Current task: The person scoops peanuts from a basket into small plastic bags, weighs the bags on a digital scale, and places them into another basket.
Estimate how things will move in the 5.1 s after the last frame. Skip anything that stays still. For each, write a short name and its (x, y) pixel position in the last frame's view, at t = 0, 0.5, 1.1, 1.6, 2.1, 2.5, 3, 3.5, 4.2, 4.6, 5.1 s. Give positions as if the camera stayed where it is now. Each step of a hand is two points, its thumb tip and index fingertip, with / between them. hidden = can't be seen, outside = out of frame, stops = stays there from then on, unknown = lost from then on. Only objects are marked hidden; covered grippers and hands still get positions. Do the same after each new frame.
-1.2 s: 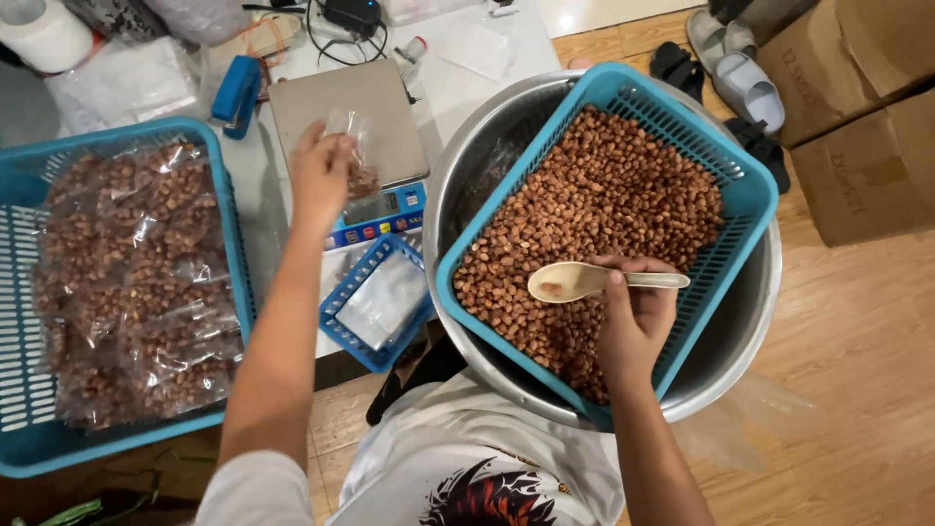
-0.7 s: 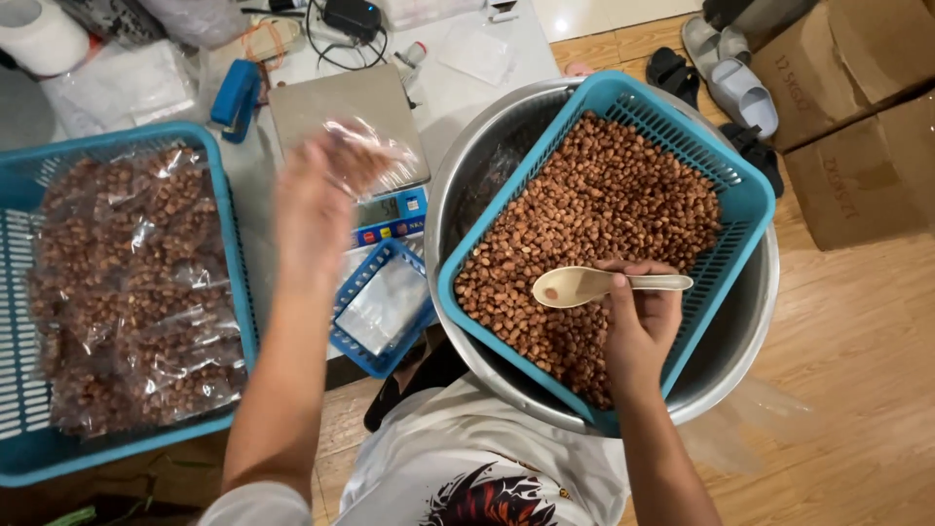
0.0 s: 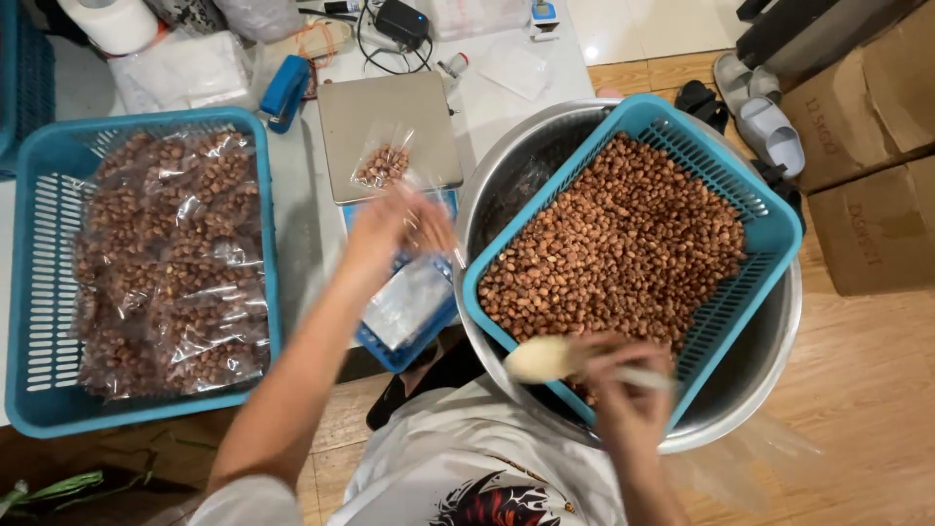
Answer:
cream plastic spoon: (573, 362) (667, 308) (669, 253) (654, 242) (687, 272) (680, 259) (683, 288) (703, 252) (676, 270) (653, 280) (678, 252)
small clear bag of peanuts: (383, 162) (330, 145) hidden hidden hidden hidden hidden hidden hidden hidden hidden
small clear bag of peanuts: hidden hidden hidden (410, 287) (546, 267) (604, 310) (615, 278) (600, 269) (612, 240) (591, 263) (627, 283)
left hand: (426, 197)/(443, 218) (317, 118)/(298, 95) (155, 146)/(103, 117) (430, 323)/(435, 311) (539, 268)/(536, 260) (611, 290)/(611, 262) (611, 241)/(620, 236) (589, 253)/(591, 242) (591, 203)/(608, 205) (583, 240)/(589, 233) (624, 263)/(626, 247)
right hand: (600, 361)/(612, 352) (684, 319)/(690, 305) (687, 249)/(692, 248) (651, 245)/(646, 242) (705, 263)/(728, 256) (695, 249)/(709, 247) (675, 288)/(698, 285) (725, 246)/(746, 243) (674, 263)/(690, 257) (665, 268)/(683, 261) (688, 243)/(698, 242)

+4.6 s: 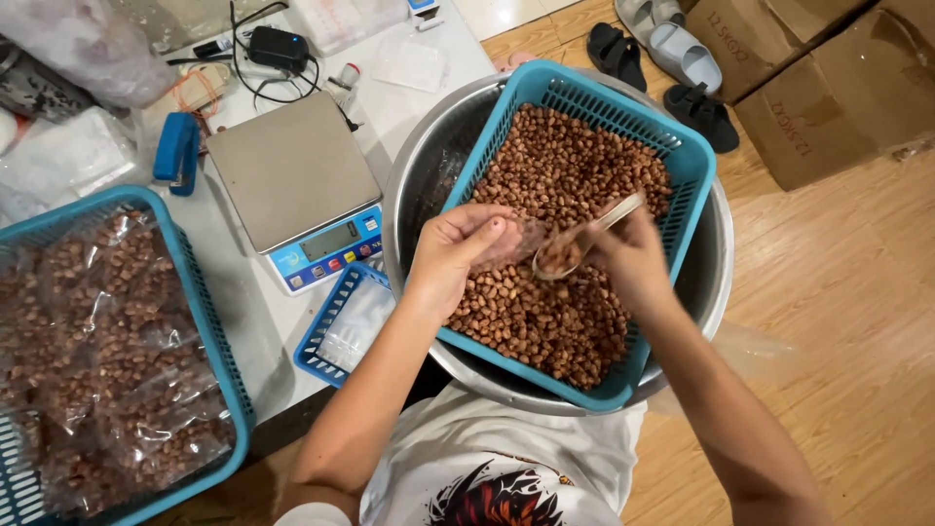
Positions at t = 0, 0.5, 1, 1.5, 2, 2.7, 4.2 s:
cream plastic spoon: (581, 240) (585, 212) (626, 187) (648, 248) (569, 238) (595, 234) (628, 250)
small clear bag of peanuts: (511, 243) (550, 252) (509, 272) (297, 188) stops
small clear bag of peanuts: hidden hidden hidden hidden (368, 307) (542, 262) (470, 333)
left hand: (501, 221)/(507, 212) (545, 233)/(547, 216) (509, 226)/(515, 221) (277, 158)/(266, 144) (387, 324)/(389, 317) (558, 278)/(549, 237) (456, 316)/(483, 293)
right hand: (589, 226)/(605, 214) (592, 201)/(599, 198) (643, 172)/(662, 161) (648, 248)/(658, 238) (576, 233)/(589, 225) (599, 224)/(612, 224) (638, 240)/(667, 244)

